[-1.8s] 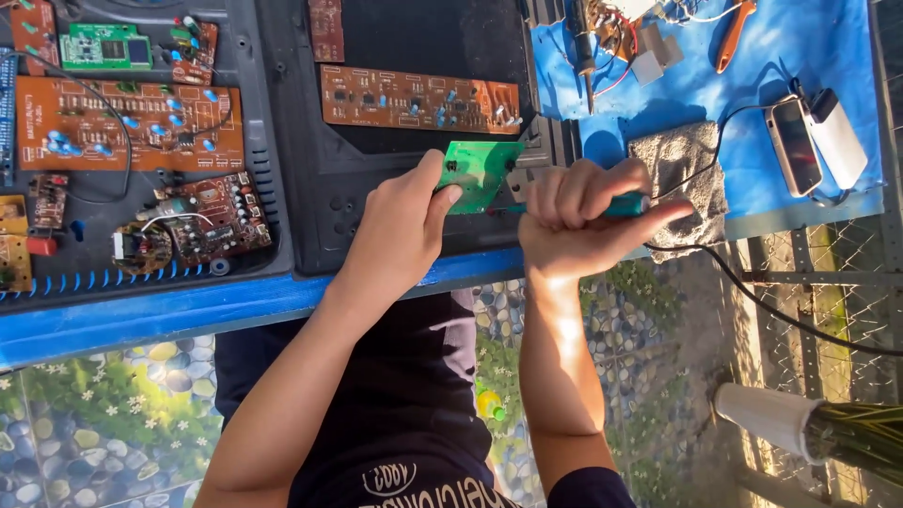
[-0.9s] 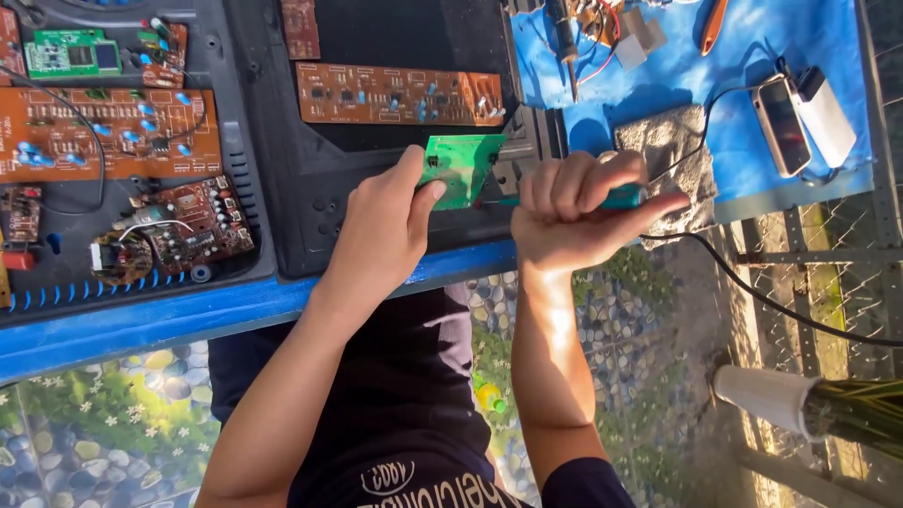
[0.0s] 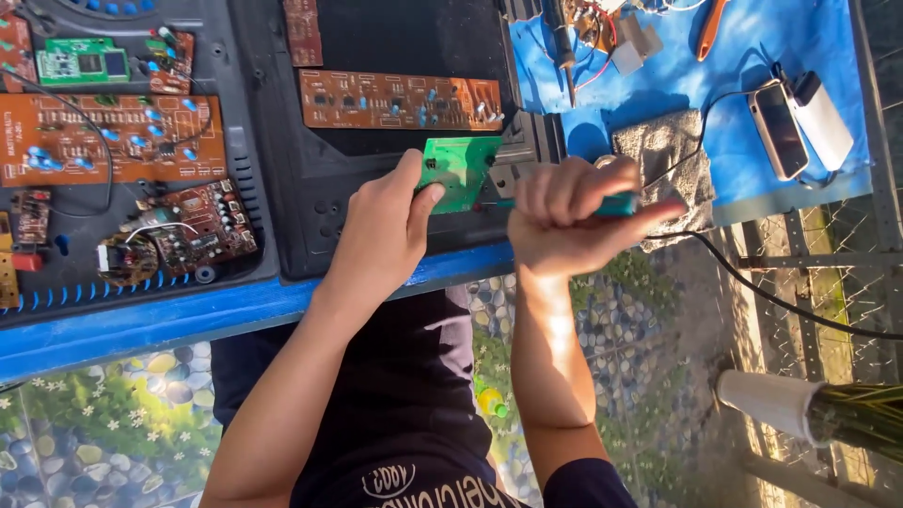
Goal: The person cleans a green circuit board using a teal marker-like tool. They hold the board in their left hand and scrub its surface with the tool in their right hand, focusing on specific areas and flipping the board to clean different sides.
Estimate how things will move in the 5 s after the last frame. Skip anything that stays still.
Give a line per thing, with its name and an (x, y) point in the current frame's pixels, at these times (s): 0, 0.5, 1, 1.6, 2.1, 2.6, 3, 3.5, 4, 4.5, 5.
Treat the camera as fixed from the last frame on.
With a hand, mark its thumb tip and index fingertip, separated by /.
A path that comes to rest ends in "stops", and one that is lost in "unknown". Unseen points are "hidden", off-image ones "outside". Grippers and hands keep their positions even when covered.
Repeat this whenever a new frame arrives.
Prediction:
teal marker-like tool: (604, 206) (585, 183) (561, 162) (551, 179) (568, 176) (567, 172) (579, 169) (586, 188) (563, 176) (567, 192) (589, 204)
right hand: (665, 204)/(581, 211) (660, 183)/(574, 199) (626, 159)/(542, 179) (612, 178)/(529, 194) (634, 174)/(549, 187) (632, 171)/(548, 185) (651, 171)/(564, 182) (660, 190)/(571, 200) (633, 173)/(548, 188) (633, 189)/(549, 203) (659, 207)/(576, 215)

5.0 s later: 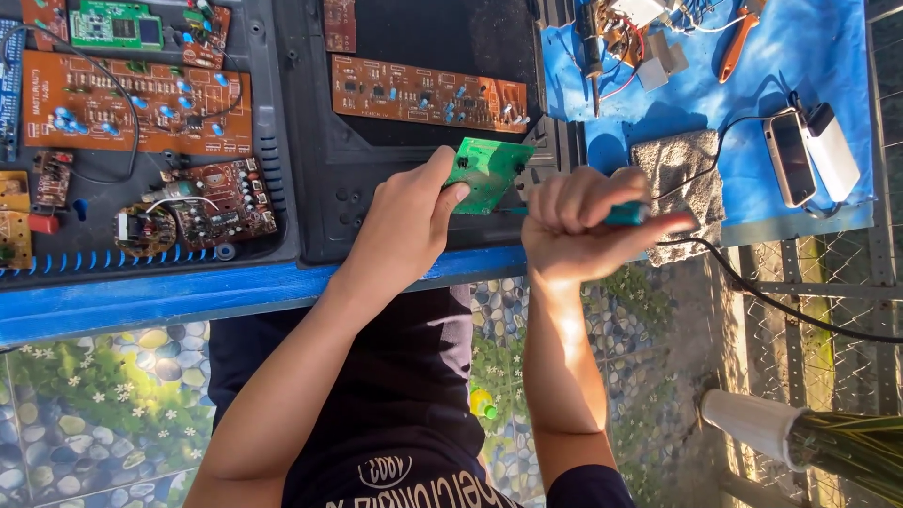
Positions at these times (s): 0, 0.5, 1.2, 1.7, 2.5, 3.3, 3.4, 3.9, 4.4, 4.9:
teal marker-like tool: (614, 214) (612, 216) (618, 214) (605, 205) (537, 245) (535, 246) (533, 248) (530, 234) (535, 252) (534, 253)
left hand: (460, 189)/(458, 168) (460, 187)/(456, 168) (461, 189)/(457, 168) (462, 188)/(456, 165) (460, 193)/(454, 185) (472, 202)/(459, 203) (471, 205)/(456, 206) (470, 201)/(468, 200) (469, 199)/(464, 205) (470, 194)/(458, 210)
right hand: (684, 223)/(601, 224) (684, 226)/(604, 229) (681, 222)/(604, 226) (669, 213)/(594, 216) (500, 222)/(516, 206) (498, 222)/(512, 227) (498, 224)/(509, 227) (507, 216)/(509, 222) (505, 223)/(513, 228) (509, 223)/(513, 226)

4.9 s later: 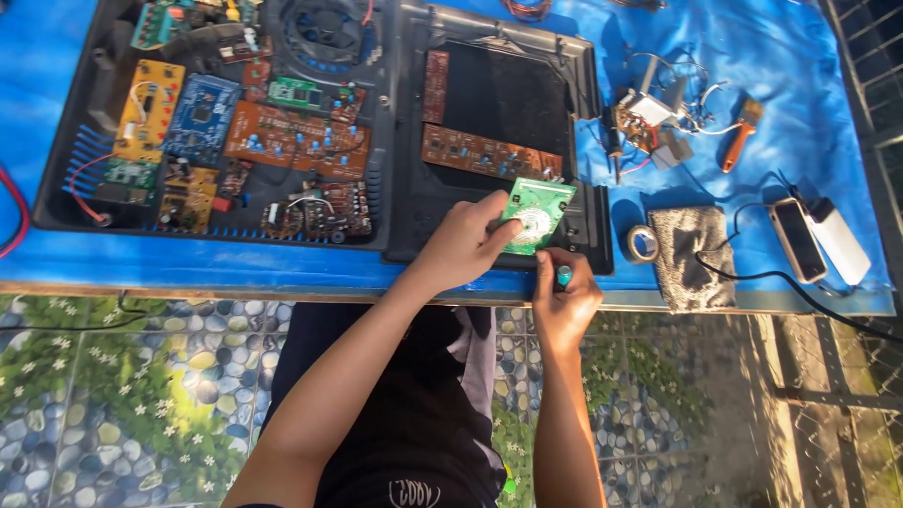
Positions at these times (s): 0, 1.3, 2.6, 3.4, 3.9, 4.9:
green circuit board: (535, 216) (540, 223) (539, 225) (542, 228) (544, 234) (527, 287)
teal marker-like tool: (563, 277) (579, 276) (582, 281) (579, 281) (576, 282) (588, 293)
left hand: (514, 222)/(503, 233) (509, 234)/(513, 234) (516, 234)/(519, 234) (517, 236)/(520, 235) (517, 238)/(520, 237) (504, 254)/(537, 270)
right hand: (543, 250)/(546, 254) (553, 257)/(548, 260) (558, 261)/(548, 259) (558, 262)/(545, 260) (553, 269)/(543, 267) (563, 274)/(561, 262)

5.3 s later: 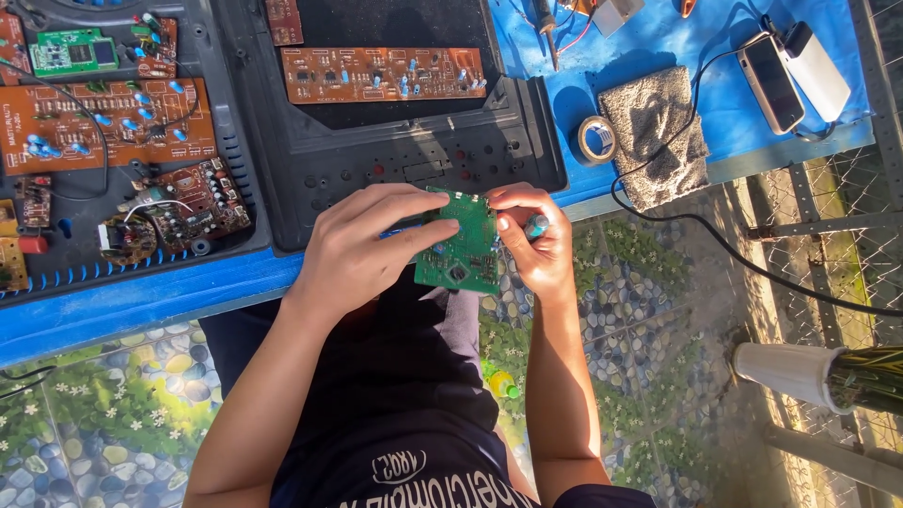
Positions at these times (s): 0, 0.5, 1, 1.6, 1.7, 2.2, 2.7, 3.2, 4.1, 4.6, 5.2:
green circuit board: (459, 241) (480, 196) (468, 202) (473, 204) (474, 204) (475, 206) (470, 205) (471, 200) (455, 181) (461, 188) (463, 188)
teal marker-like tool: (535, 227) (536, 222) (532, 221) (527, 221) (528, 220) (529, 221) (530, 222) (527, 222) (506, 222) stops
left hand: (419, 213)/(456, 230) (457, 206)/(453, 215) (445, 211)/(450, 213) (445, 211)/(452, 213) (445, 212)/(453, 214) (446, 213)/(456, 212) (443, 212)/(453, 211) (445, 211)/(452, 208) (441, 210)/(441, 214) (443, 210)/(437, 223) (441, 210)/(439, 214)
right hand: (497, 213)/(491, 208) (501, 212)/(500, 210) (481, 210)/(484, 204) (483, 208)/(486, 207) (484, 212)/(489, 211) (481, 212)/(486, 195) (478, 216)/(487, 203) (482, 205)/(487, 207) (484, 189)/(487, 197) (487, 196)/(487, 202) (481, 205)/(484, 208)

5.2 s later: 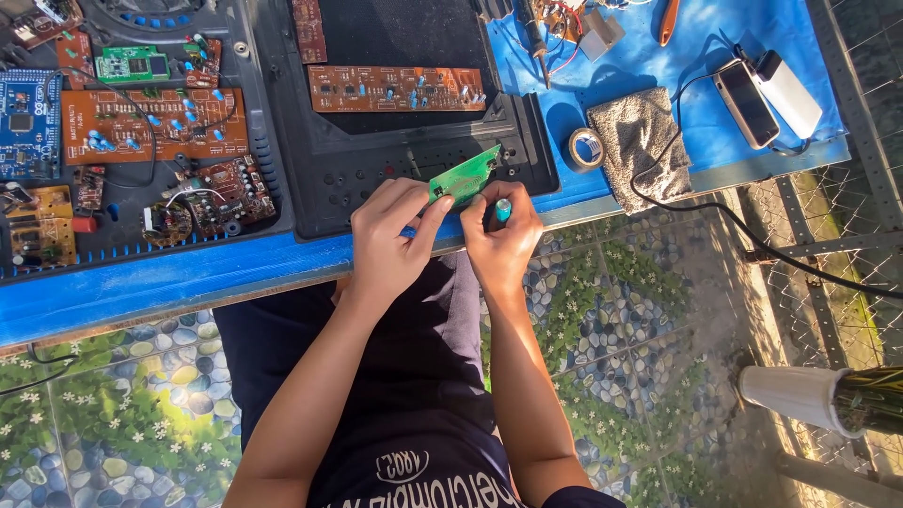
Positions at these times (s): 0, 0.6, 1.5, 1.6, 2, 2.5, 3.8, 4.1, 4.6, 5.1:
green circuit board: (464, 178) (464, 182) (471, 186) (470, 186) (464, 190) (448, 206) (446, 203) (448, 204) (451, 206) (454, 217)
teal marker-like tool: (501, 212) (514, 213) (515, 214) (514, 216) (517, 217) (514, 220) stops
left hand: (445, 197)/(443, 201) (447, 200)/(450, 196) (449, 201)/(452, 202) (451, 202)/(451, 204) (467, 205)/(460, 203) (469, 202)/(466, 206) (458, 200)/(462, 209) (461, 202)/(462, 210) stops

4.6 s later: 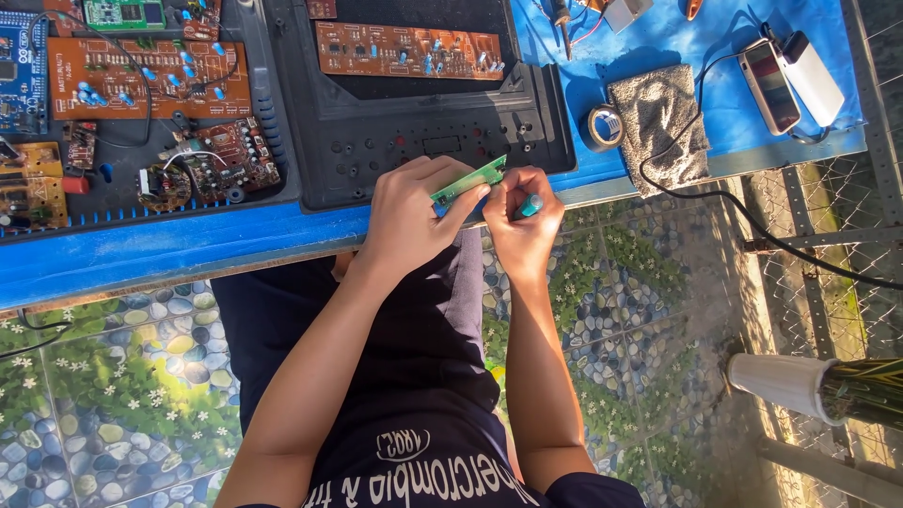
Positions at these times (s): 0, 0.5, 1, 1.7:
teal marker-like tool: (528, 206) (529, 204) (541, 205) (529, 225)

